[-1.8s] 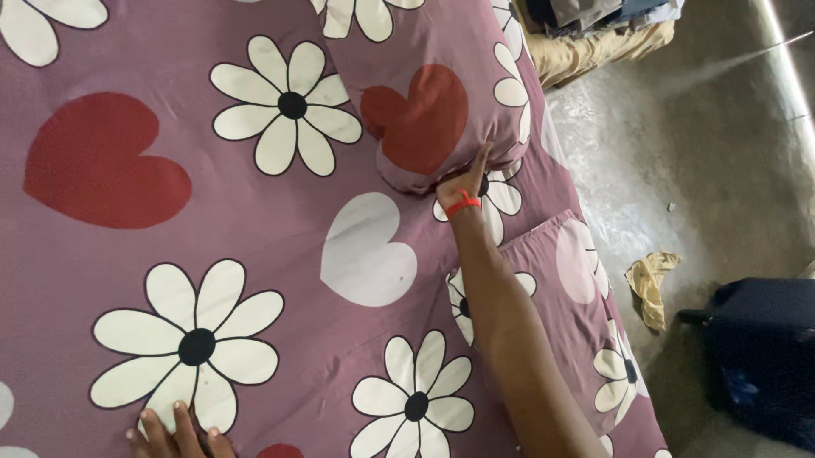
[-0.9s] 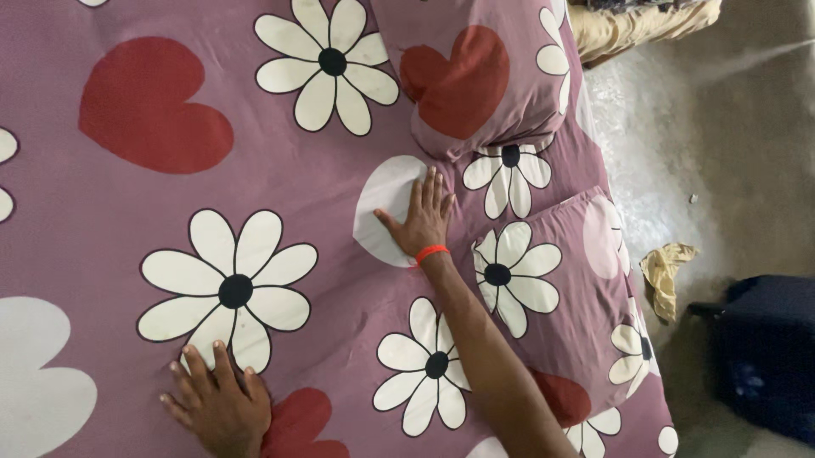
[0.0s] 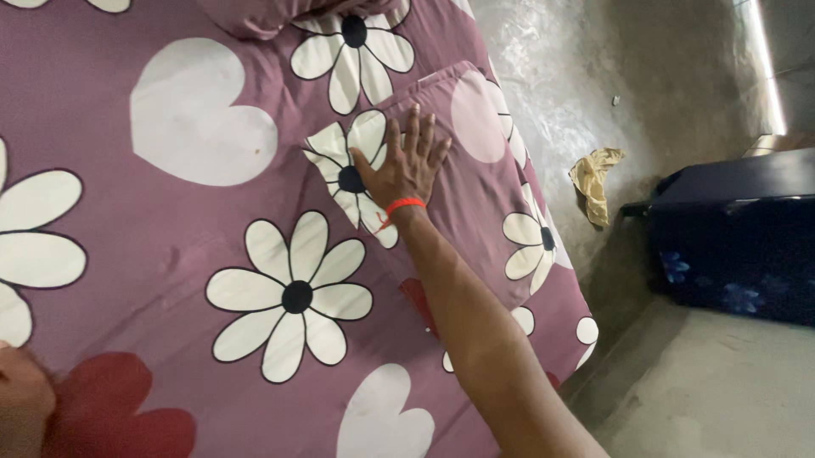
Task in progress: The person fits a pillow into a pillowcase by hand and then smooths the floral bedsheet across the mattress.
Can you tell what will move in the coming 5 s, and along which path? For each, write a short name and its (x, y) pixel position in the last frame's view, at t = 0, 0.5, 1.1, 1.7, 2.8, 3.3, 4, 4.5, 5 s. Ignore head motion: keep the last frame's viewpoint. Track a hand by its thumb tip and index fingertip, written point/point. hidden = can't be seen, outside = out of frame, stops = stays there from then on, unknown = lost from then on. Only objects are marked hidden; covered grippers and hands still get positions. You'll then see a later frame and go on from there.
purple floral pillow: (439, 197) (439, 197) (450, 197) (445, 206) (447, 210) (437, 210) (444, 227) (455, 229) (491, 195)
right hand: (352, 153)/(392, 118) (410, 171)/(423, 137) (496, 209)/(508, 181) (517, 231)/(525, 223) (539, 268)/(521, 258) (548, 257)/(526, 257) (557, 270)/(546, 268) (555, 253)/(546, 256) (559, 195)/(556, 186)

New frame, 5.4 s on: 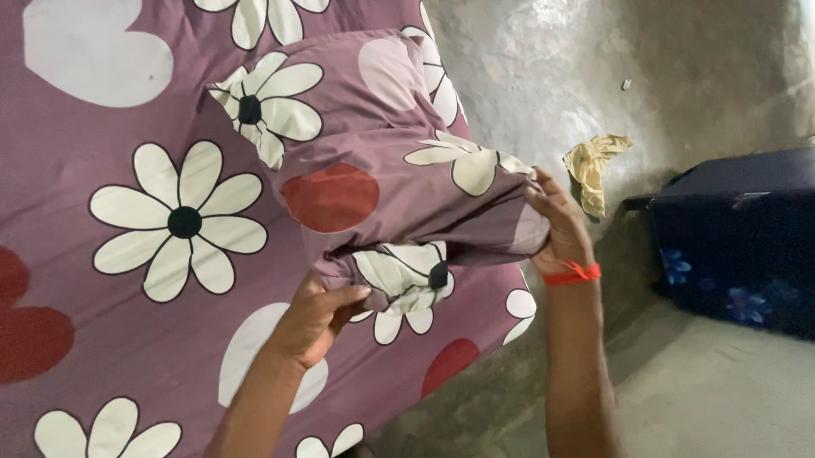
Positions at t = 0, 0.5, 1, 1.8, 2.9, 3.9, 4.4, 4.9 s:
purple floral pillow: (376, 159) (368, 163) (354, 186) (372, 144) (355, 177) stops
left hand: (355, 278)/(363, 259) (304, 270)/(308, 253) (322, 296)/(310, 286) (303, 226)/(299, 209) (303, 278)/(306, 281) (339, 272)/(336, 260) (344, 271)/(332, 265) (342, 249)/(333, 257)
right hand: (532, 190)/(530, 165) (523, 201)/(526, 183) (451, 240)/(463, 230) (493, 183)/(483, 160) (470, 237)/(450, 237) (498, 257)/(453, 240) (474, 172)/(469, 196) (455, 200)/(436, 213)

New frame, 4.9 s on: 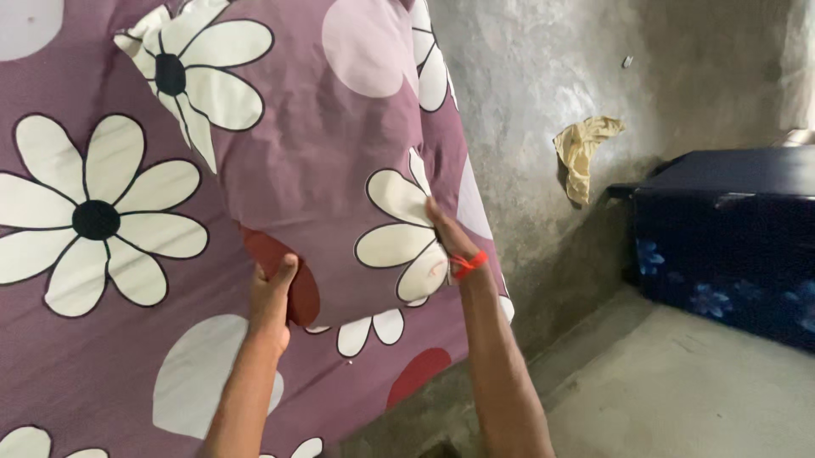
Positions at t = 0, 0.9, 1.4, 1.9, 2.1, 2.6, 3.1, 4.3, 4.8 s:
purple floral pillow: (312, 153) (316, 156) (321, 139) stops
left hand: (295, 254)/(288, 254) (289, 258)/(266, 273) (304, 73)/(269, 6) (242, 50)/(205, 1) (160, 23)/outside (132, 25)/outside (138, 34)/outside stops
right hand: (434, 195)/(411, 206) (436, 161)/(460, 144) (343, 60)/(373, 19) (363, 76)/(394, 45) (368, 73)/(396, 46) outside outside outside outside

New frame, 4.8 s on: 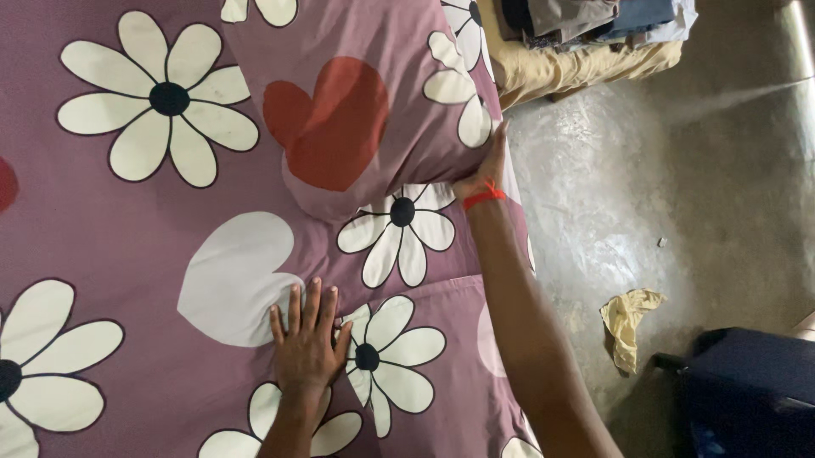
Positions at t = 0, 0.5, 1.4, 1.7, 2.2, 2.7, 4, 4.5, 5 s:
purple floral pillow with a red heart: (363, 95) (363, 97) (353, 81) (212, 246) stops
left hand: (349, 323)/(332, 288) (349, 322)/(330, 285) (349, 324)/(329, 287) (348, 324)/(328, 288) (346, 321)/(328, 286) (348, 323)/(338, 283) outside outside outside
right hand: (505, 124)/(474, 121) (492, 81)/(506, 100) (408, 131)/(459, 95) (402, 208)/(450, 170) (362, 343)/(379, 319) (369, 333)/(386, 306) outside outside outside

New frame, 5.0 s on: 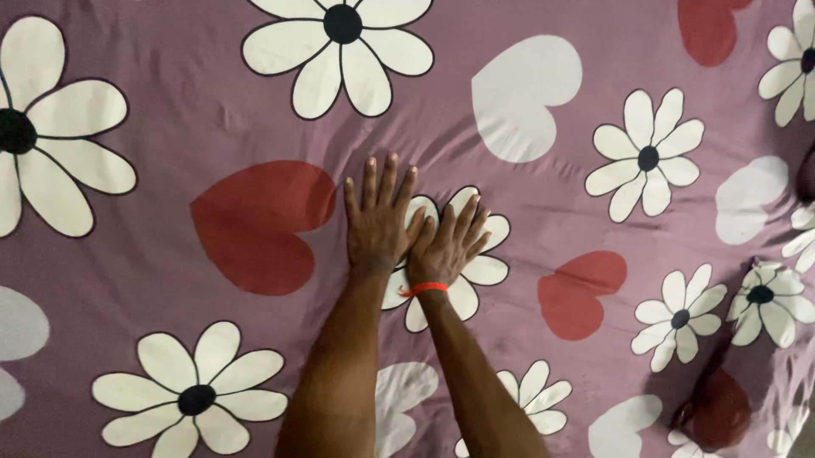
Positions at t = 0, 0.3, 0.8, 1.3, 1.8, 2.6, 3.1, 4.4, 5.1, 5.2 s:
left hand: (424, 211)/(412, 167) (414, 224)/(422, 182) (206, 90)/(175, 20) (189, 86)/(142, 16) (195, 84)/(152, 17) (180, 77)/(145, 10) (80, 83)/(79, 27) (106, 286)/(104, 236) (355, 303)/(377, 279) (358, 304)/(380, 279)
right hand: (428, 220)/(445, 207) (423, 217)/(447, 206) (426, 217)/(449, 206) (427, 187)/(463, 185) (270, 4)/outside outside (152, 16)/outside (241, 340)/(287, 319) (354, 319)/(397, 311) (387, 354)/(430, 351)

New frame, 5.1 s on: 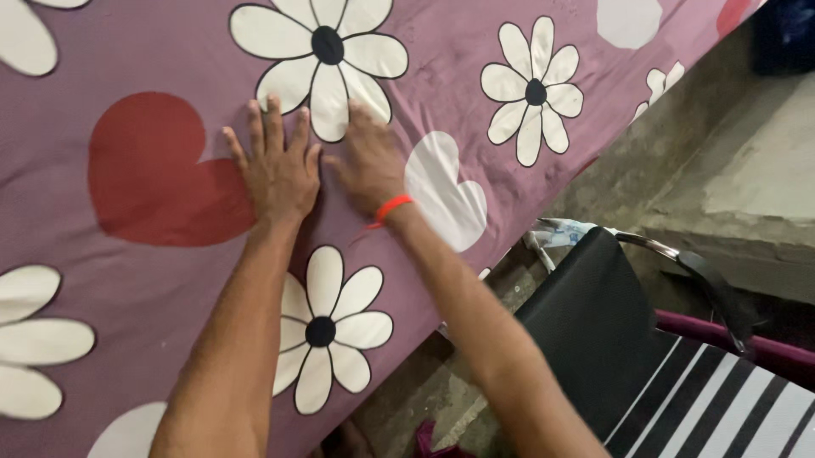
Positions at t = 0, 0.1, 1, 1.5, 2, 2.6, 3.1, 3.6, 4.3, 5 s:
left hand: (316, 153)/(303, 115) (317, 149)/(304, 112) (318, 151)/(303, 110) (317, 151)/(302, 109) (261, 329)/(243, 288) (35, 359)/outside outside outside outside outside
right hand: (337, 168)/(350, 120) (394, 163)/(414, 118) (532, 109)/(567, 106) (329, 183)/(346, 151) (273, 353)/(269, 314) (104, 364)/(96, 315) outside outside outside outside

